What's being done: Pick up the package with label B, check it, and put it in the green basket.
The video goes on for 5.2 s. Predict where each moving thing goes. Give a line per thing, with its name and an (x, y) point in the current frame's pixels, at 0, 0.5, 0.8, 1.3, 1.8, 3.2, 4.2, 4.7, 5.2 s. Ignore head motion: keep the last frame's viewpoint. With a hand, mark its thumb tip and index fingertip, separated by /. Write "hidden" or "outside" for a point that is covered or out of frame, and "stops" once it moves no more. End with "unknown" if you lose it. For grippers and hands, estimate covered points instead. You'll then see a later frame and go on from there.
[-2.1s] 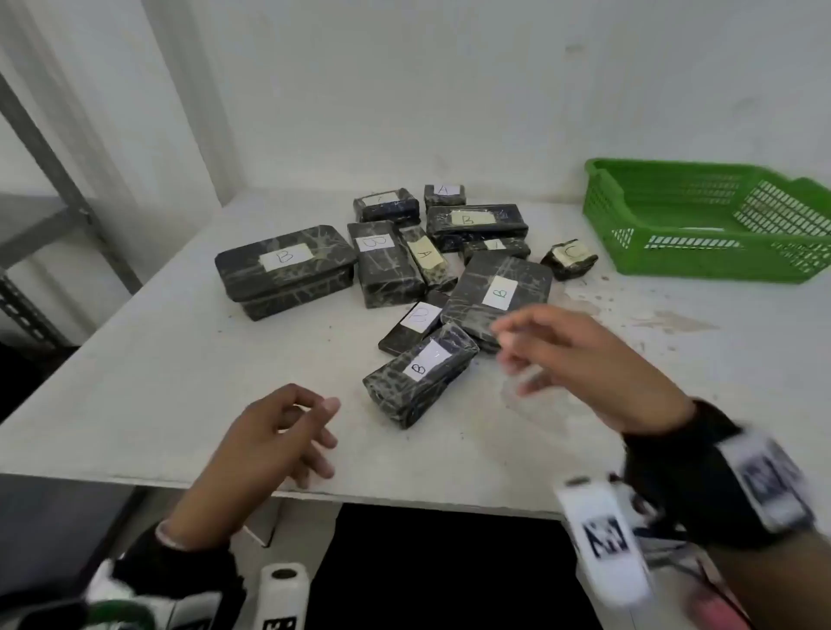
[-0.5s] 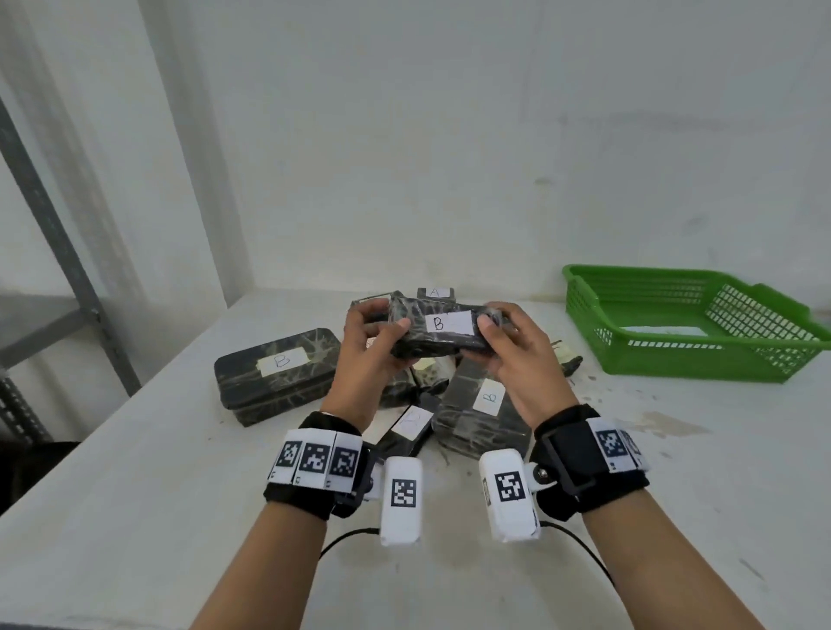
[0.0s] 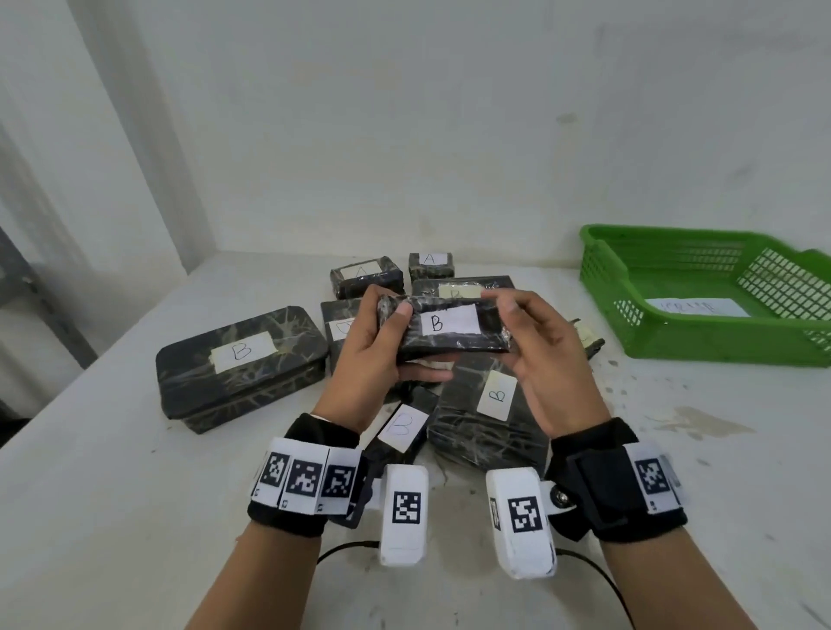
black wrapped oblong package labeled B: (445, 326) (451, 351) (451, 351) (445, 344) (447, 331) (456, 347) (464, 362) (461, 341) (453, 339)
left hand: (406, 304)/(414, 299) (420, 312)/(415, 327) (431, 327)/(418, 332) (431, 328)/(415, 315) (433, 329)/(417, 311) (419, 329)/(422, 319) (441, 337)/(431, 341) (436, 342)/(429, 323) (443, 367)/(409, 297)
right hand: (499, 298)/(480, 302) (481, 323)/(493, 352) (478, 325)/(491, 349) (470, 337)/(482, 336) (474, 341)/(482, 319) (483, 313)/(492, 340) (467, 337)/(513, 360) (467, 348)/(488, 322) (502, 317)/(483, 311)

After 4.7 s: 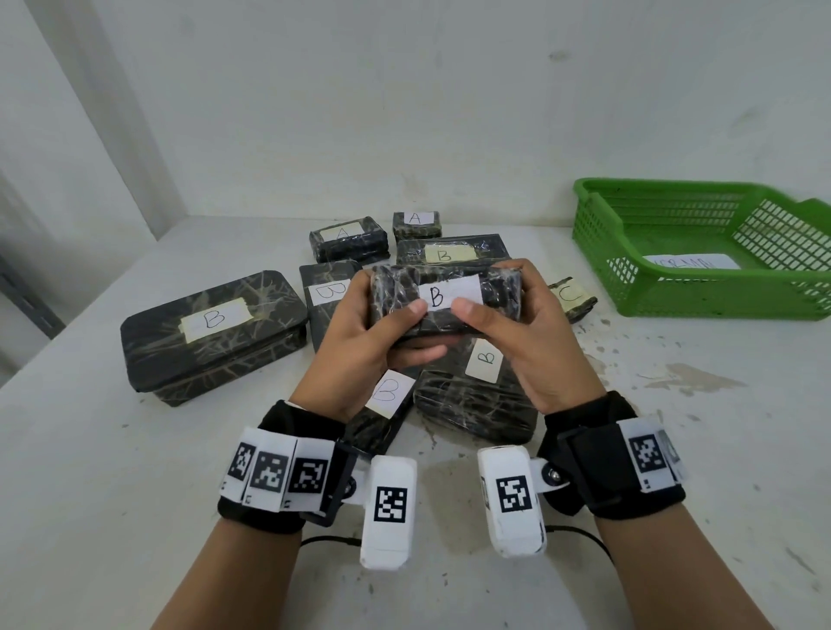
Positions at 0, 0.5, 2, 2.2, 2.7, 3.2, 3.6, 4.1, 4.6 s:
black wrapped oblong package labeled B: (445, 299) (438, 298) (437, 318) (442, 320) (447, 317) (440, 298) (432, 296) (431, 301) (436, 304)
left hand: (418, 301)/(411, 281) (427, 328)/(389, 253) (412, 299)/(413, 308) (424, 298)/(420, 308) (422, 299)/(427, 306) (412, 285)/(413, 283) (402, 288)/(405, 278) (386, 288)/(403, 282) (400, 289)/(407, 283)
right hand: (451, 305)/(474, 278) (489, 273)/(469, 269) (463, 287)/(471, 306) (457, 290)/(477, 303) (454, 299)/(485, 307) (475, 281)/(469, 268) (466, 286)/(467, 264) (453, 291)/(465, 272) (451, 299)/(469, 286)

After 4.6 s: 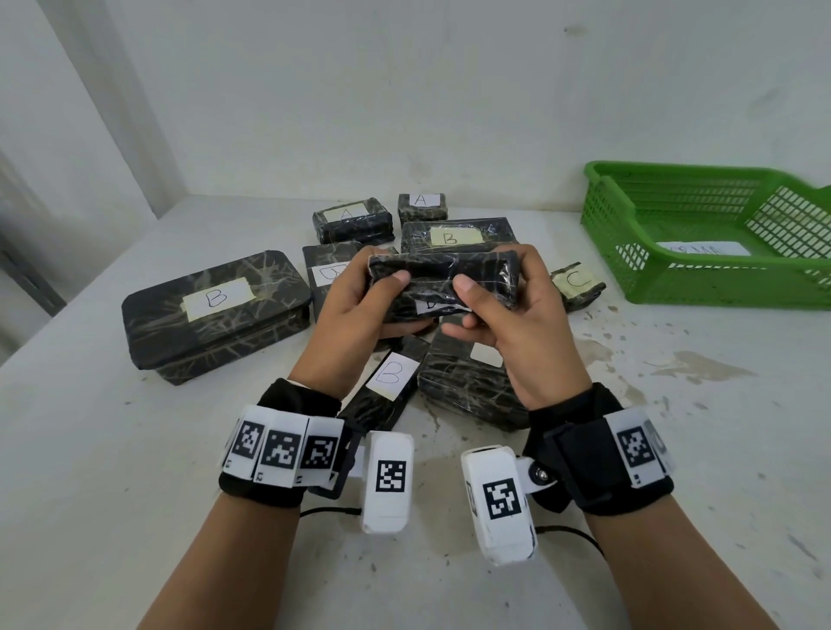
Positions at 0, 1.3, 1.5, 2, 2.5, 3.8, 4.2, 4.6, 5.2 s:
left hand: (407, 268)/(414, 263) (399, 257)/(409, 244) (389, 262)/(395, 247) (416, 257)/(389, 243) (411, 271)/(400, 247) (427, 275)/(414, 249) (432, 287)/(417, 250) (422, 274)/(419, 251) (407, 268)/(412, 255)
right hand: (458, 280)/(477, 266) (489, 263)/(477, 263) (487, 260)/(474, 260) (470, 273)/(469, 272) (456, 287)/(468, 276) (492, 260)/(484, 255) (480, 272)/(484, 254) (462, 287)/(478, 256) (472, 266)/(475, 270)

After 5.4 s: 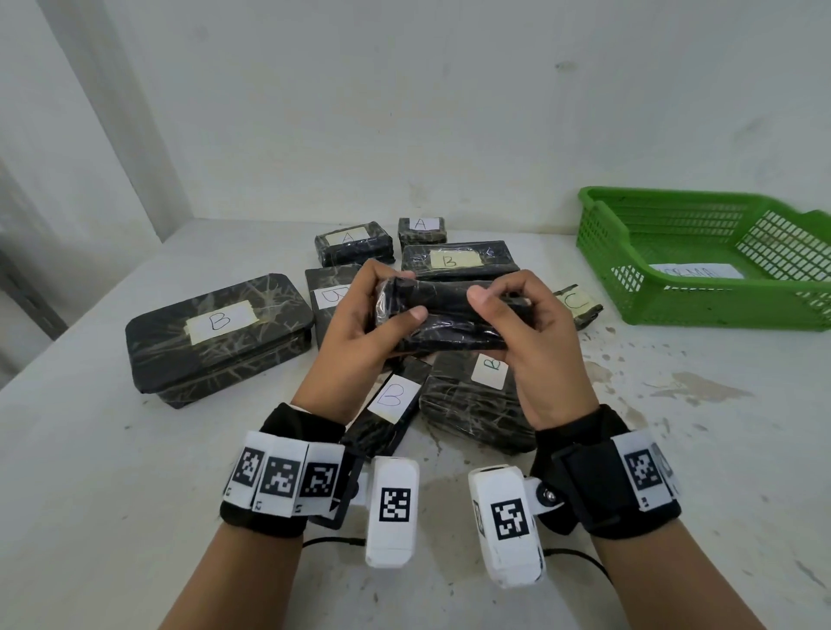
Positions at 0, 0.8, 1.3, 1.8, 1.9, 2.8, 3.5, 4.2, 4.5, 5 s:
black wrapped oblong package labeled B: (451, 314) (438, 317) (438, 313) (438, 321) (445, 325) (446, 321) (429, 304) (436, 313) (437, 306) (447, 288)
left hand: (427, 308)/(412, 293) (394, 270)/(409, 275) (396, 285)/(407, 300) (412, 293)/(408, 306) (424, 297)/(416, 308) (418, 300)/(423, 299) (396, 291)/(396, 282) (394, 306)/(404, 296) (381, 275)/(400, 288) (410, 278)/(409, 237)
right hand: (465, 293)/(483, 300) (467, 301)/(465, 287) (495, 277)/(479, 293) (459, 290)/(474, 319) (453, 299)/(486, 321) (460, 312)/(486, 311) (463, 305)/(465, 270) (455, 316)/(468, 288) (496, 271)/(464, 282) (497, 287)/(479, 290)

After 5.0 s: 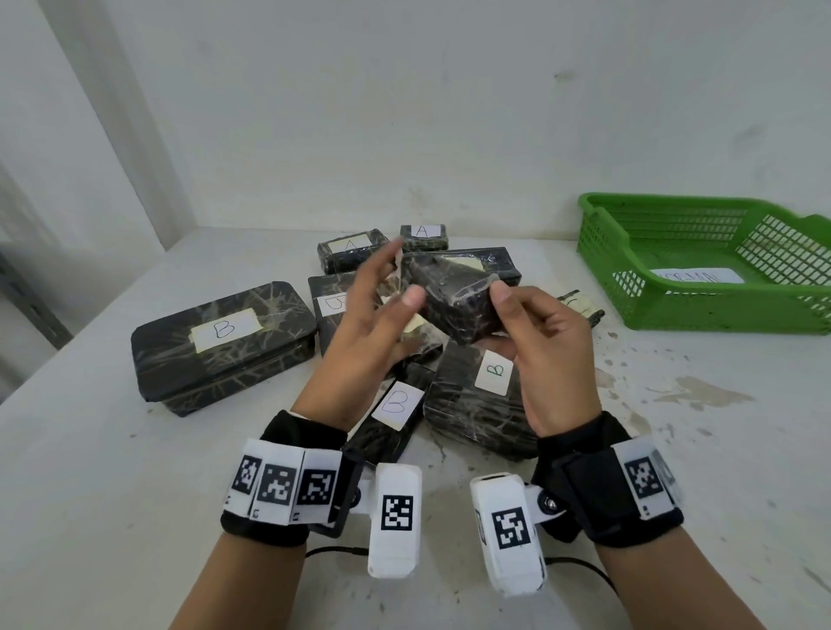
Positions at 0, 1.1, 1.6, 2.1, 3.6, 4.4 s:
black wrapped oblong package labeled B: (451, 295) (444, 316) (458, 323) (455, 323) (473, 302) (459, 319)
left hand: (414, 285)/(413, 245) (434, 323)/(446, 292) (458, 336)/(462, 297) (432, 314)/(449, 294) (420, 292)/(429, 281) (436, 318)/(442, 304)
right hand: (500, 294)/(482, 297) (461, 316)/(465, 318) (474, 304)/(479, 330) (460, 315)/(476, 327) (451, 345)/(478, 272) (467, 310)/(467, 303)

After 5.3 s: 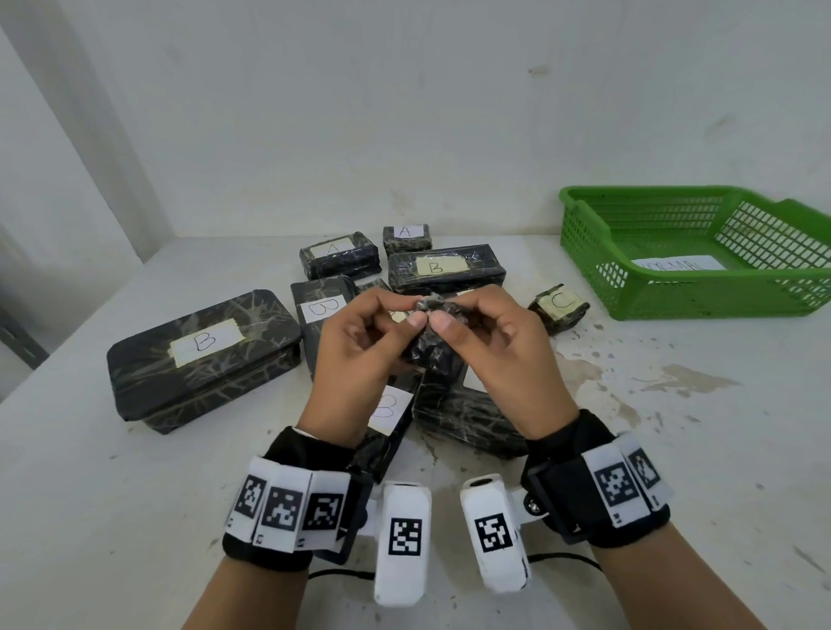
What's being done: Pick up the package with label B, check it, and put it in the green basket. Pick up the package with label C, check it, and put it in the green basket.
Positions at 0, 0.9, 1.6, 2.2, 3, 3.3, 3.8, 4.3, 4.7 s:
black wrapped oblong package labeled B: (435, 335) (423, 311) (493, 268) (720, 172) (596, 234) (598, 234) (629, 229) stops
small black wrapped package labeled C: (560, 308) (560, 308) (560, 308) (560, 308) (560, 308) (560, 308) (560, 308) (558, 299) (552, 289)
left hand: (419, 314)/(421, 305) (399, 312)/(399, 289) (423, 260)/(436, 236) (639, 238)/(586, 234) (612, 258)/(623, 201) (616, 257)/(620, 199) (530, 231)/(519, 218) (469, 282)/(465, 276) (463, 301)/(459, 293)
right hand: (438, 317)/(439, 319) (416, 358)/(431, 273) (558, 263)/(529, 253) (784, 144)/(766, 163) (617, 225)/(630, 230) (622, 227)/(632, 232) (632, 192)/(627, 192) (551, 309)/(571, 303) (532, 314)/(557, 279)

